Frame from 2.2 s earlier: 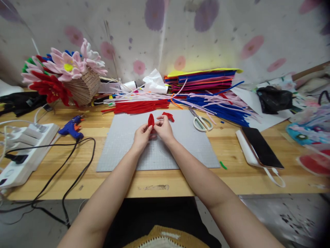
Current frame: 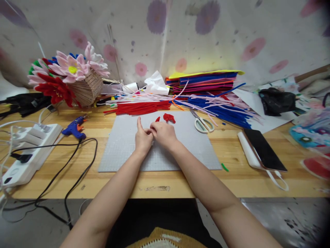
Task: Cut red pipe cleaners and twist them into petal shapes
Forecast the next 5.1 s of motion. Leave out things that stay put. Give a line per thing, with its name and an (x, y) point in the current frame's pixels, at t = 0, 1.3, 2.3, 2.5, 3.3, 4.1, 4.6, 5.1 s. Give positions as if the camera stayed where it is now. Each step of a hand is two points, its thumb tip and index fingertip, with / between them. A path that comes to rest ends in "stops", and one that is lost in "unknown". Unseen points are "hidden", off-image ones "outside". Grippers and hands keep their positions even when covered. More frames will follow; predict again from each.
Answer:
red pipe cleaner petal: (157, 121) (149, 128) (146, 132) (147, 134) (153, 123) (153, 123) (159, 126) (160, 127)
left hand: (154, 132)/(139, 117) (150, 124)/(151, 126) (144, 121)/(147, 122) (147, 123)/(150, 121) (153, 126)/(154, 126) (158, 129)/(158, 131) (159, 134)/(161, 137) (156, 134)/(162, 135)
right hand: (152, 129)/(151, 129) (149, 137)/(147, 137) (152, 127)/(152, 129) (147, 131)/(146, 136) (153, 124)/(152, 125) (153, 125)/(148, 125) (157, 129)/(157, 130) (157, 131)/(158, 129)

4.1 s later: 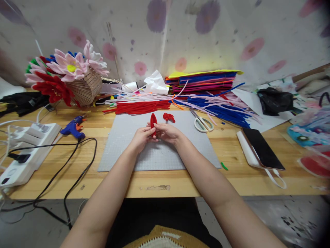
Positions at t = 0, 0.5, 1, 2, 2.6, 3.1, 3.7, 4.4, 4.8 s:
red pipe cleaner petal: (153, 122) (159, 126) (160, 127) (145, 120) stops
left hand: (158, 129)/(158, 131) (159, 134)/(161, 136) (156, 133)/(162, 134) (148, 123)/(150, 125) stops
right hand: (153, 125)/(148, 125) (157, 129)/(156, 129) (157, 130)/(157, 129) (153, 130)/(151, 130) (155, 122)/(155, 122) (153, 126)/(151, 125) (151, 124)/(151, 126) stops

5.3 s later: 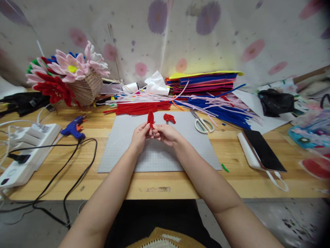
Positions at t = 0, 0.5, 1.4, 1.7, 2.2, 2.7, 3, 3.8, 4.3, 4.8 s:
red pipe cleaner petal: (151, 119) (149, 121) (150, 122) (150, 121) (157, 124) (155, 125) (156, 124) (158, 123) stops
left hand: (151, 124)/(155, 123) (153, 125)/(151, 129) (154, 126)/(154, 128) (154, 127)/(154, 129) (158, 132)/(159, 133) (157, 131)/(160, 133) (156, 130)/(158, 132) (155, 124)/(159, 126) (156, 128)/(160, 128) (158, 128)/(158, 129)
right hand: (151, 126)/(152, 131) (152, 127)/(152, 131) (156, 127)/(154, 125) (155, 126)/(156, 121) (156, 128)/(152, 130) (155, 129)/(151, 131) (154, 126)/(150, 128) (156, 120)/(158, 124) (154, 124)/(153, 127) (155, 122)/(156, 126)

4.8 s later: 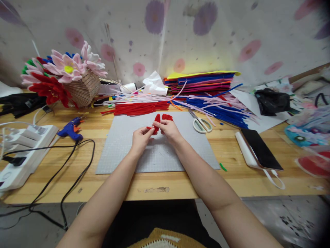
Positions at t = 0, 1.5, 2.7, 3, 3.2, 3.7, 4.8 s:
left hand: (156, 128)/(156, 129) (157, 129)/(156, 129) (156, 130)/(157, 127) (155, 130)/(156, 128) (153, 130)/(155, 128) (155, 128)/(155, 125) (160, 131)/(161, 133)

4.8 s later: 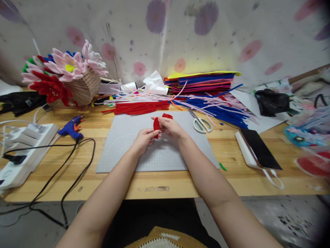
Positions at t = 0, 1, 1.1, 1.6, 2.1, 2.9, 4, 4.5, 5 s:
red pipe cleaner petal: (156, 125) (151, 122) (149, 122) (151, 121) (156, 123) (156, 122) stops
left hand: (160, 131)/(162, 133) (156, 127)/(157, 129) (154, 126)/(156, 128) (153, 127)/(156, 128) (160, 132)/(160, 134) (153, 128)/(156, 129) (154, 126)/(151, 129) (154, 125)/(153, 129) (152, 127)/(155, 127)
right hand: (156, 120)/(152, 124) (155, 123)/(153, 128) (153, 127)/(154, 132) (154, 127)/(155, 130) (153, 128)/(151, 128) (152, 123)/(152, 122) (151, 122)/(151, 123) (153, 123)/(154, 125) (153, 125)/(152, 124)

